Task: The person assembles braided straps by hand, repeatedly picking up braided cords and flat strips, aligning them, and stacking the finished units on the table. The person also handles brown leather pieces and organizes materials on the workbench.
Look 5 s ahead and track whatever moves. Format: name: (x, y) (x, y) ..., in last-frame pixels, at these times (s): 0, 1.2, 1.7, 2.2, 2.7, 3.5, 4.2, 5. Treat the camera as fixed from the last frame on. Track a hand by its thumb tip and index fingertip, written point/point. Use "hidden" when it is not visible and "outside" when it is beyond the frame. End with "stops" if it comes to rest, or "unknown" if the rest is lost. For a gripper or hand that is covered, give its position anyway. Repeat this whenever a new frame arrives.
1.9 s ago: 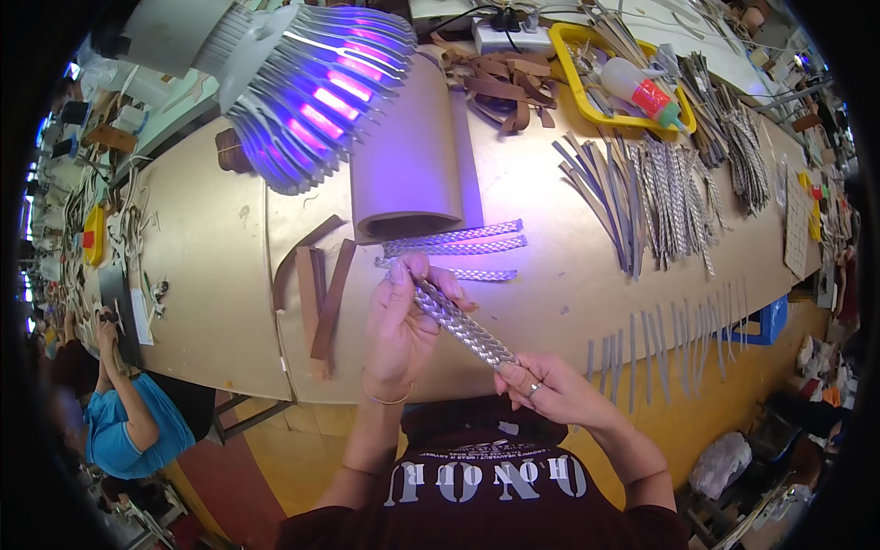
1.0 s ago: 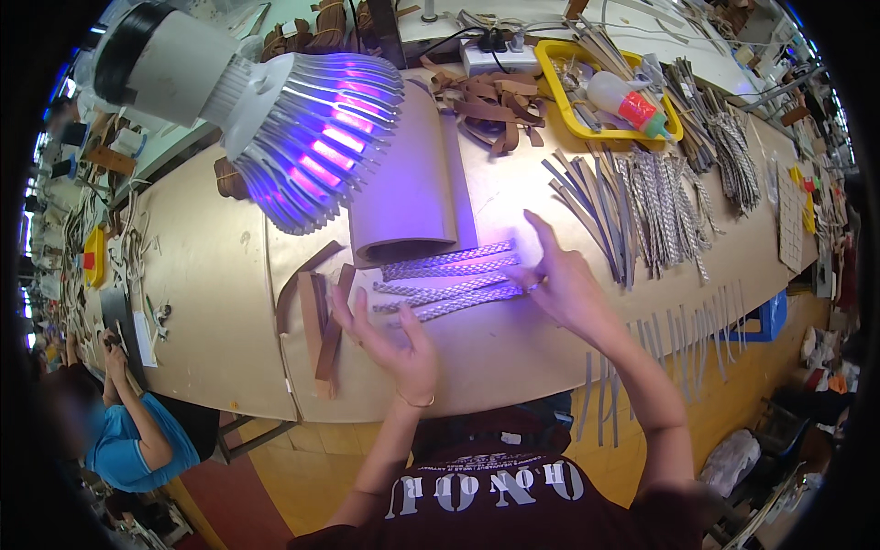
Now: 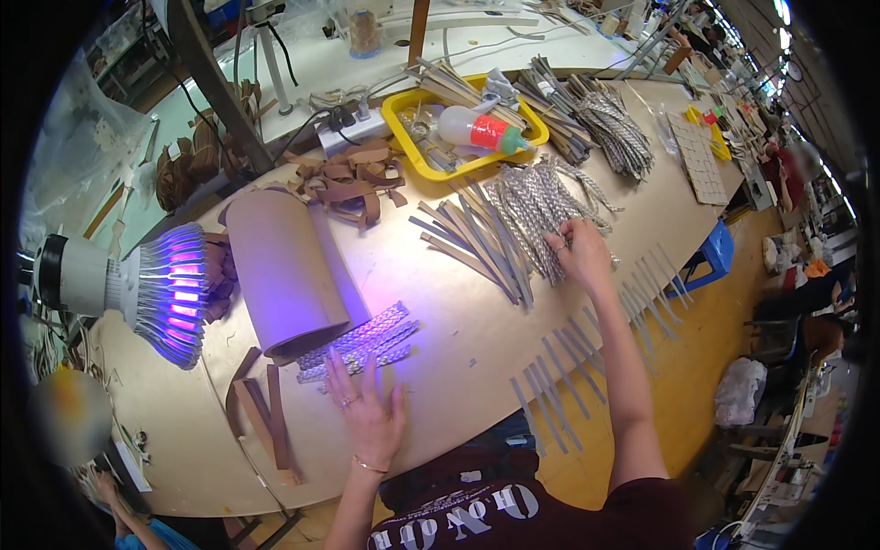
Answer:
bunch of silver braided straps: (547, 217) (426, 428) (389, 406) (353, 420) (314, 421) (330, 419) (360, 431) (366, 360)
silver braided strap: hidden hidden hidden (375, 420) (428, 358) (355, 354) (355, 357) hidden
bunch of silver braided straps: hidden hidden hidden hidden hidden hidden (514, 231) (537, 214)
left hand: (394, 388)/(366, 358) (418, 380)/(441, 374) (356, 365)/(381, 353) (289, 370)/(299, 369) (244, 384)/(254, 367) (250, 394)/(259, 365) (282, 393)/(292, 399) (322, 394)/(280, 385)
right hand: (551, 234)/(565, 230) (405, 344)/(387, 331) (414, 364)/(395, 353) (400, 448)/(426, 450) (455, 399)/(453, 422) (395, 363)/(410, 354) (392, 458)/(414, 454) (548, 233)/(560, 227)

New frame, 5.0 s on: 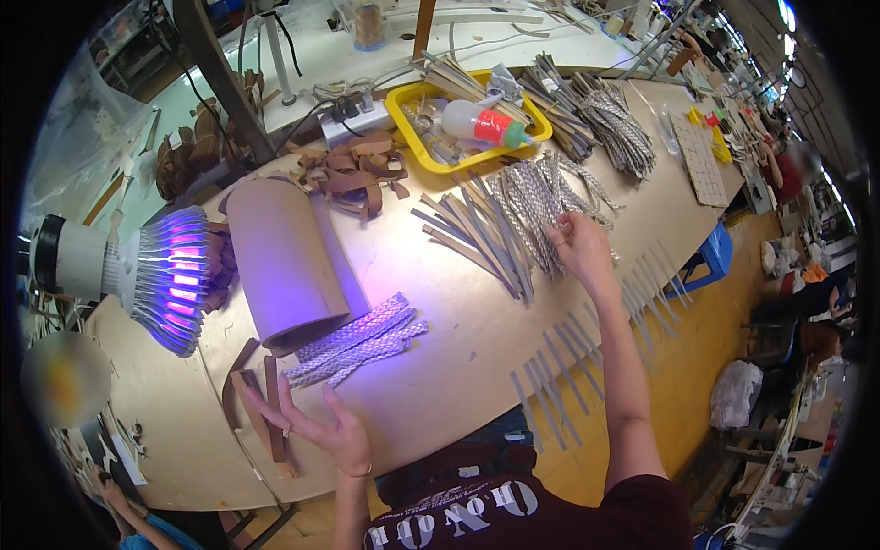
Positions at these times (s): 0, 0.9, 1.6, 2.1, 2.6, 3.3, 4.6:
bunch of silver braided straps: (539, 209) (403, 346) (350, 405) (325, 380) (334, 361) hidden hidden
silver braided strap: hidden (493, 287) (493, 287) (493, 287) (481, 296) (343, 372) hidden
bunch of silver braided straps: hidden hidden hidden hidden hidden (528, 222) (555, 204)
left hand: (321, 387)/(278, 376) (403, 352)/(410, 312) (311, 365)/(323, 357) (273, 374)/(253, 355) (351, 399)/(302, 394) (278, 370)/(296, 346) (295, 389)/(264, 381)
right hand: (549, 228)/(562, 224) (459, 370)/(444, 368) (416, 419)/(422, 432) (368, 365)/(364, 340) (488, 294)/(494, 281) (407, 384)/(418, 391) (554, 233)/(572, 229)

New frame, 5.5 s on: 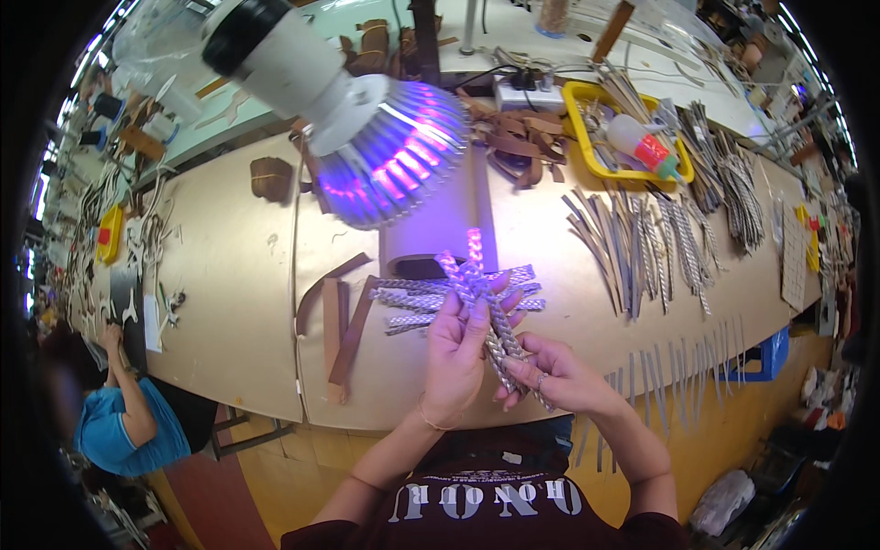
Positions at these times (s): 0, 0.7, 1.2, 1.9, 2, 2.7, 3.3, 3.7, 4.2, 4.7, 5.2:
bunch of silver braided straps: (492, 323) (490, 316) (513, 356) (517, 314) (518, 314) (501, 283) (478, 293) (478, 293) (478, 293) (478, 293) hidden
bunch of silver braided straps: hidden hidden hidden (688, 245) (688, 245) (688, 245) (688, 245) (688, 242) (695, 249) (709, 235) (545, 260)
left hand: (482, 302)/(485, 267) (497, 316)/(508, 308) (524, 342)/(534, 339) (531, 339)/(529, 369) (530, 340)/(529, 369) (456, 324)/(459, 342) (388, 309)/(369, 289) (449, 343)/(447, 319) (464, 353)/(466, 330) (489, 370)/(493, 346) (539, 354)/(552, 330)
right hand: (508, 357)/(493, 364) (487, 370)/(486, 381) (482, 285)/(503, 284) (493, 226)/(513, 248) (494, 226)/(513, 248) (518, 210)/(530, 243) (652, 240)/(665, 240) (679, 252)/(692, 251) (684, 250)/(689, 262) (698, 239)/(693, 239) (544, 269)/(540, 268)

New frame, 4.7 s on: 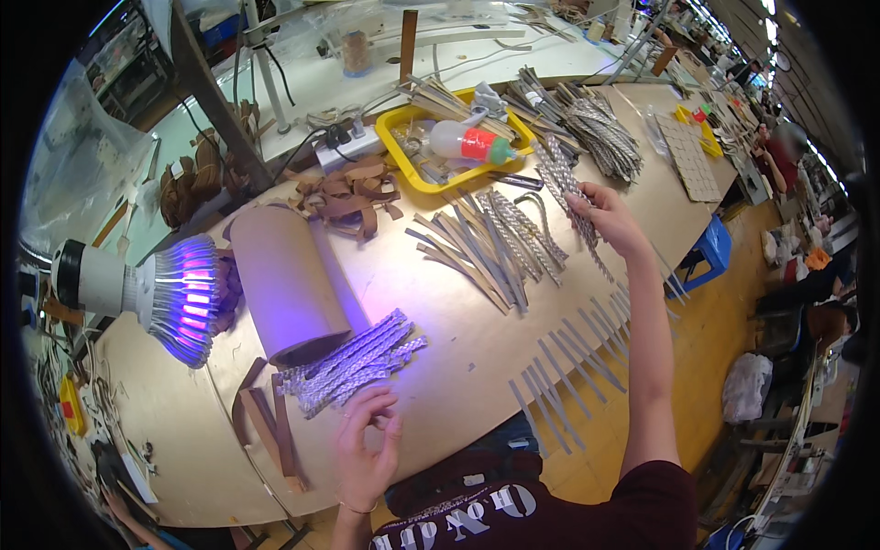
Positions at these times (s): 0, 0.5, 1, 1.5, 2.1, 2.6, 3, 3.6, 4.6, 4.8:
bunch of silver braided straps: (569, 192) (387, 309) (373, 363) (333, 372) (410, 366) (404, 364) (388, 345) (376, 335) (405, 387) (369, 397)
left hand: (400, 418)/(392, 396) (437, 387)/(445, 357) (401, 374)/(421, 364) (372, 375)/(390, 363) (431, 400)/(450, 388) (422, 400)/(430, 387) (397, 382)/(426, 376) (403, 382)/(411, 398) (387, 414)/(392, 413) (353, 415)/(346, 405)
right hand: (562, 202)/(559, 203) (395, 314)/(396, 313) (403, 382)/(402, 379) (440, 339)/(407, 343) (424, 353)/(392, 310) (373, 321)/(395, 319) (365, 271)/(386, 274) (346, 266)/(362, 265) (422, 326)/(439, 341) (405, 344)/(415, 340)

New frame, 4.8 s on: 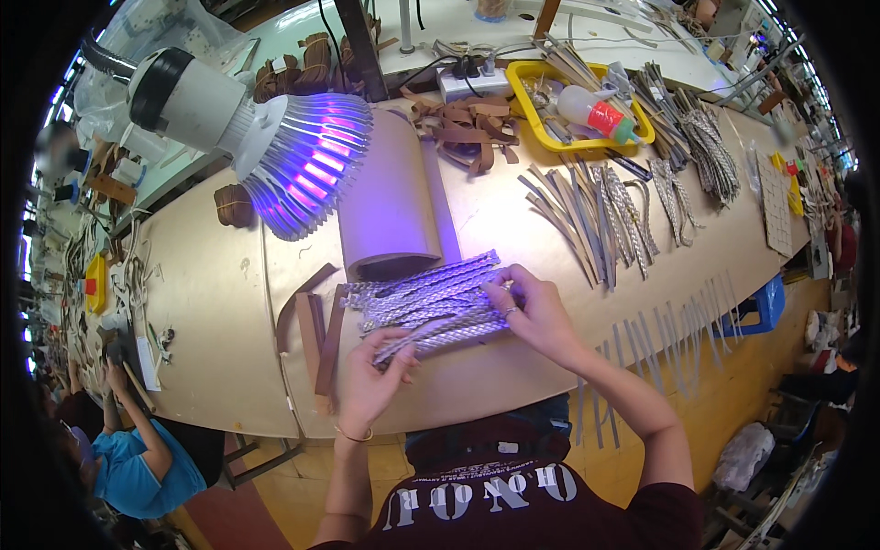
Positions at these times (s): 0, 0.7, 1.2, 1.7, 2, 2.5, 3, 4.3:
silver braided strap: hidden (607, 217) (607, 217) (603, 215) (639, 215) (440, 360) (383, 334) (482, 292)
left hand: (413, 347)/(405, 335) (448, 363)/(444, 348) (458, 359)/(456, 346) (469, 357)/(465, 346) (470, 356)/(470, 344) (367, 324)/(384, 315) (373, 316)/(346, 295) (480, 306)/(507, 310)
right hand: (490, 288)/(499, 288) (631, 242)/(643, 239) (642, 236)/(651, 236) (622, 251)/(631, 247) (636, 249)/(642, 257) (495, 389)/(495, 390) (650, 235)/(659, 241) (484, 274)/(480, 271)

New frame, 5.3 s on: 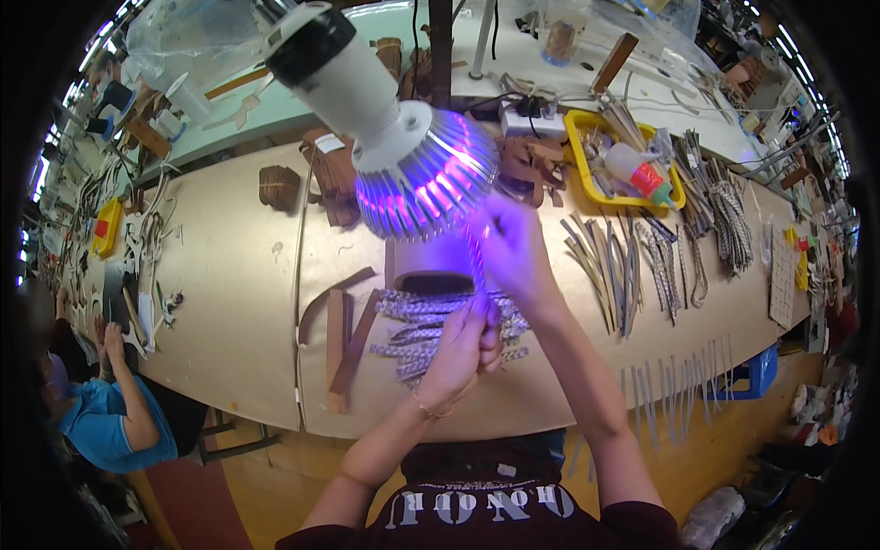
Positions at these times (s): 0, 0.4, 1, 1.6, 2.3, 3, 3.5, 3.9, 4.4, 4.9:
silver braided strap: (477, 268) (478, 267) (484, 297) (495, 306) (496, 286) (459, 316) (456, 312) hidden hidden hidden
silver braided strap: (681, 268) (681, 268) (681, 268) (681, 268) (681, 268) (681, 268) (680, 261) (672, 265) (473, 327) (441, 366)
left hand: (481, 295)/(490, 325) (458, 290)/(482, 314) (472, 323)/(484, 311) (492, 343)/(501, 330) (452, 311)/(464, 298) (396, 302)/(404, 297) (387, 325)/(377, 300) (492, 360)/(496, 335) (424, 290)/(453, 289) (365, 300)/(378, 303)
right hand: (460, 204)/(455, 225) (495, 202)/(468, 217) (493, 260)/(480, 258) (486, 295)/(479, 304) (548, 238)/(538, 245) (511, 318)/(515, 318) (685, 285)/(690, 287) (673, 290)/(666, 296) (519, 374)/(517, 383) (475, 405)/(472, 407)

